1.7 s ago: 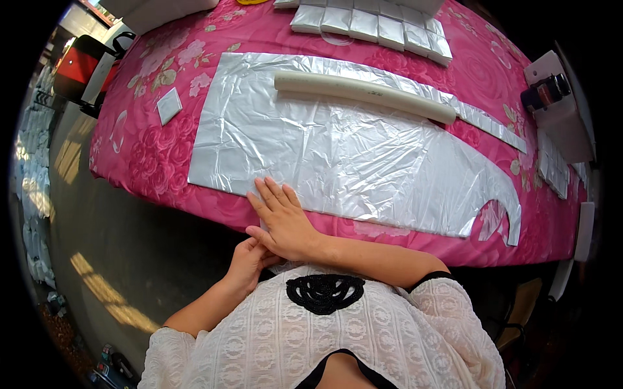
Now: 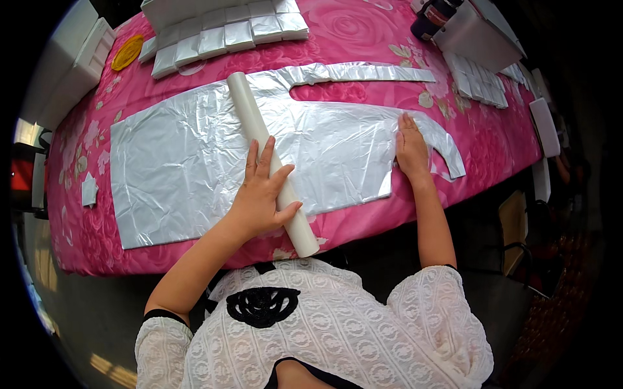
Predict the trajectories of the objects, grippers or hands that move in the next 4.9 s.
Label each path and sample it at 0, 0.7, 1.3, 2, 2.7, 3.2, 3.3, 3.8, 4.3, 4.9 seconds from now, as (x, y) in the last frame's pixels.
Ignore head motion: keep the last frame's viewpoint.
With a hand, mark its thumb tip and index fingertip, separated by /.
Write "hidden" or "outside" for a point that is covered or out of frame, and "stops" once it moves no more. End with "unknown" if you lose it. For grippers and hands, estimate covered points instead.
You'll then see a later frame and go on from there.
white plastic tube: (272, 163) (281, 166) (281, 166) (281, 166) (281, 166) (281, 166) (281, 166) (286, 167) stops
thin translucent plastic apron: (248, 160) (248, 160) (248, 160) (278, 169) (280, 176) (243, 180) (232, 175) (233, 166) (232, 170) (229, 165)
left hand: (295, 205)/(289, 169) (286, 189)/(289, 171) (281, 189)/(283, 179) (261, 187)/(253, 191) (254, 175)/(261, 185) (194, 187)/(196, 189) (167, 184)/(168, 186) (189, 163)/(186, 145) (275, 180)/(268, 145) (272, 180)/(267, 145)
right hand: (398, 134)/(400, 118) (283, 206)/(284, 194) (381, 161)/(389, 147) (262, 203)/(266, 187) (311, 178)/(315, 177) (419, 165)/(421, 165) (336, 215)/(348, 213) (295, 249)/(315, 244) (297, 200)/(310, 203) (366, 50)/(349, 47)

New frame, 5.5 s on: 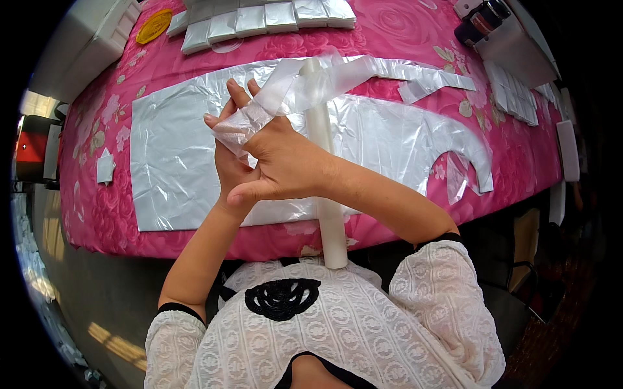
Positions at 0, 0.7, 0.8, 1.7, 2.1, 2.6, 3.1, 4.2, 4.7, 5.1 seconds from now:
white plastic tube: (324, 156) (324, 156) (324, 156) (198, 178) (167, 185) (160, 178) (200, 141) (267, 132) (262, 206) (257, 211)
thin translucent plastic apron: (263, 131) (240, 154) (240, 153) (180, 174) (156, 169) (147, 162) (185, 123) (265, 114) (271, 186) (265, 191)
left hand: (265, 132)/(244, 103) (157, 179)/(156, 166) (150, 186)/(149, 174) (129, 231)/(123, 220) (153, 236)/(140, 223) (179, 262)/(179, 236) (235, 250)/(238, 230) (261, 226)/(270, 218) (240, 264)/(248, 271) (235, 269)/(246, 278)
right hand: (237, 200)/(218, 111) (452, 95)/(446, 87) (385, 143)/(383, 118) (209, 198)/(188, 175) (148, 199)/(138, 184) (133, 172)/(149, 138) (149, 157)/(168, 119) (234, 198)/(243, 170) (311, 87)/(311, 82) (305, 105)/(300, 109)

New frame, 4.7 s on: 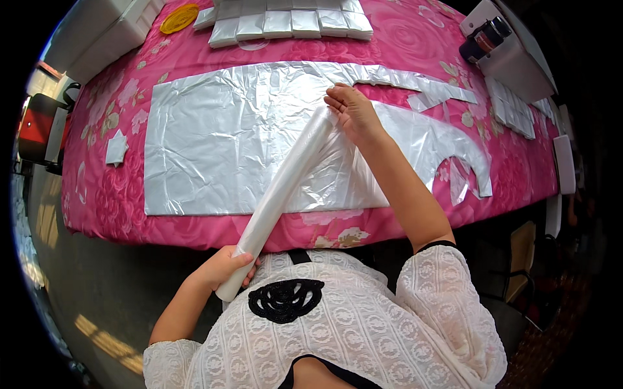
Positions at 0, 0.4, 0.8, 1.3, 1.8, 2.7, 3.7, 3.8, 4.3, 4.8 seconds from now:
white plastic tube: (277, 197) (272, 202) (272, 202) (271, 206) (272, 204) (269, 231) (311, 156) (316, 162) (358, 142) (311, 94)
thin translucent plastic apron: (289, 177) (283, 182) (283, 181) (282, 185) (283, 183) (341, 139) (321, 133) (319, 143) (318, 167) (315, 167)
left hand: (252, 253)/(257, 263) (246, 258)/(254, 270) (245, 260)/(254, 269) (244, 263)/(254, 269) (246, 260)/(256, 267) (200, 280)/(205, 261) (323, 245)/(326, 200) (325, 247)/(328, 203) (316, 243)/(332, 192) (311, 249)/(333, 214)
right hand: (333, 89)/(331, 85) (325, 105)/(319, 109) (321, 109)/(320, 120) (320, 121)/(320, 125) (320, 119)/(322, 124) (389, 75)/(387, 77) (322, 157)/(309, 128) (333, 173)/(314, 145) (377, 159)/(369, 129) (326, 103)/(310, 82)

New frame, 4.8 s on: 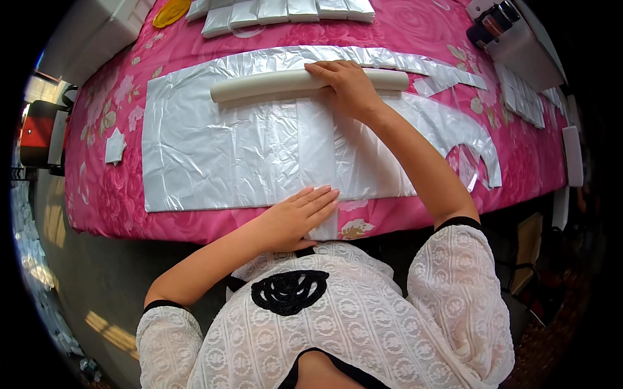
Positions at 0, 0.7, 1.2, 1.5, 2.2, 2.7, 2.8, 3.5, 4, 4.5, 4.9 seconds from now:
thin translucent plastic apron: (317, 156) (317, 155) (317, 162) (316, 125) (314, 130) (317, 145) (316, 160) (307, 137) (309, 135) (294, 129) (212, 206)
left hand: (315, 241)/(336, 205) (305, 217)/(321, 195) (306, 191)/(313, 161) (296, 143)/(284, 114) (313, 177)/(313, 148) (309, 191)/(310, 178) (310, 204)/(314, 182) (296, 146)/(277, 117) (332, 168)/(308, 116) (287, 194)/(280, 165) (235, 253)/(241, 247)
right hand: (327, 88)/(309, 67) (333, 199)/(312, 175) (338, 175)/(326, 165) (332, 142)/(333, 153) (330, 156)/(321, 128) (339, 161)/(325, 150) (336, 173)/(324, 166) (321, 139)/(329, 149) (320, 141)/(330, 148) (302, 140)/(298, 116) (215, 224)/(208, 187)

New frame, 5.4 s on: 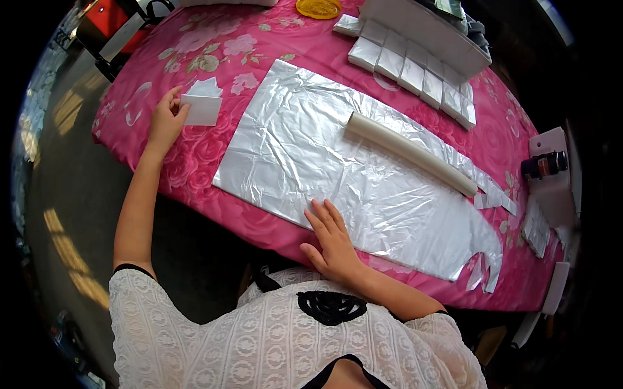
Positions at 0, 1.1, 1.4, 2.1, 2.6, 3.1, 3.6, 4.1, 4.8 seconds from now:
white plastic tube: (417, 154) (397, 214) (402, 217) (414, 220) (398, 215) (406, 220) (405, 221) (411, 222) (417, 222)
thin translucent plastic apron: (201, 110) (203, 97) stops
thin translucent plastic apron: (355, 180) (355, 180) (358, 186) (367, 200) (314, 171) (329, 169) (330, 167) stops
left hand: (184, 107)/(179, 90) (404, 228)/(418, 184) (407, 228)/(428, 193) (394, 205)/(390, 204) (271, 126)/(271, 123) (396, 227)/(413, 201) (396, 229)/(408, 201) (399, 230)/(409, 202) (402, 230)/(414, 204)
right hand: (303, 247)/(308, 211) (463, 230)/(472, 216) (490, 248)/(493, 246) (398, 272)/(409, 258) (377, 284)/(382, 284) (382, 288)/(386, 289) (438, 168)/(440, 166) (437, 155)/(443, 154) (256, 164)/(269, 133)

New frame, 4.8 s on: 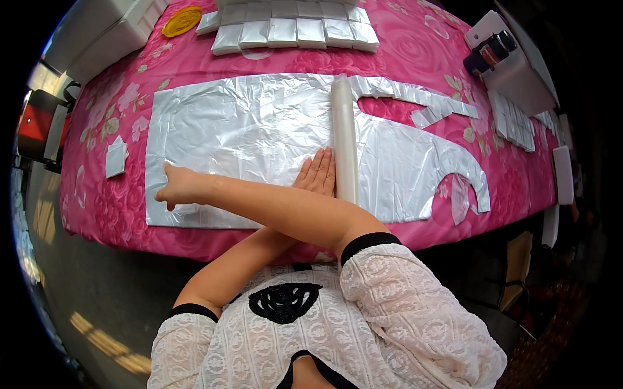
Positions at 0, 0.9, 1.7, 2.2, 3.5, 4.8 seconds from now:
white plastic tube: (347, 173) (323, 176) (194, 186) (174, 179) (248, 157) (248, 200)
thin translucent plastic apron: (268, 154) (293, 160) (199, 154) (184, 147) (259, 124) (257, 175)
left hand: (335, 189)/(334, 157) (283, 183)/(274, 141) (193, 260)/(175, 240) (189, 276)/(206, 242) (273, 260)/(272, 232) (238, 246)/(248, 250)
right hand: (159, 199)/(168, 165) (323, 197)/(312, 161) (176, 211)/(164, 193) (149, 154)/(161, 140) (272, 212)/(282, 205) (277, 211)/(280, 179)

